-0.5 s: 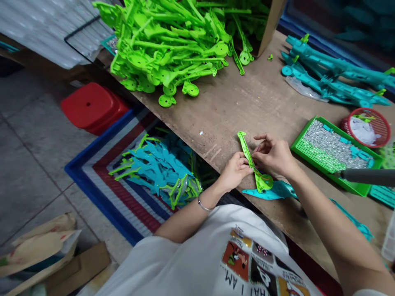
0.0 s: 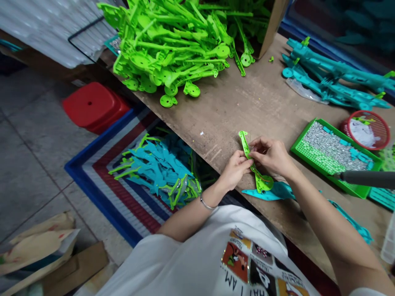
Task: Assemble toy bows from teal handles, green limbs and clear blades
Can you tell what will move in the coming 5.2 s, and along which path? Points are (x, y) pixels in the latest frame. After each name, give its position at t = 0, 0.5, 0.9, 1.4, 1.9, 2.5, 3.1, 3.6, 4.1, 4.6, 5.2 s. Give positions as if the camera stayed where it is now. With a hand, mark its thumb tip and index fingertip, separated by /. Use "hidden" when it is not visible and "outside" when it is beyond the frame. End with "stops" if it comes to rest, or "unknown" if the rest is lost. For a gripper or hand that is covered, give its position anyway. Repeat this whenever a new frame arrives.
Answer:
right hand: (252, 154)/(250, 148) (251, 154)/(250, 150) (251, 149)/(248, 149) (247, 150)/(244, 149) (249, 152)/(246, 146) (250, 150)/(243, 147) (251, 151)/(243, 142) (251, 151)/(246, 145) (250, 151)/(245, 146) (251, 162)/(241, 153) (265, 184)/(261, 171)

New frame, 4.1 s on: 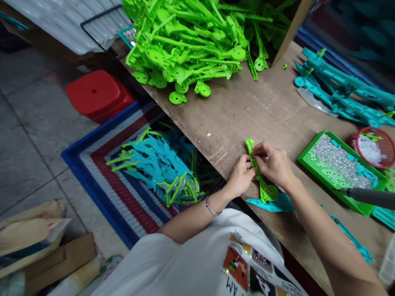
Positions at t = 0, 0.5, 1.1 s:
right hand: (258, 157)/(253, 152) (258, 168)/(248, 158) (271, 193)/(268, 179)

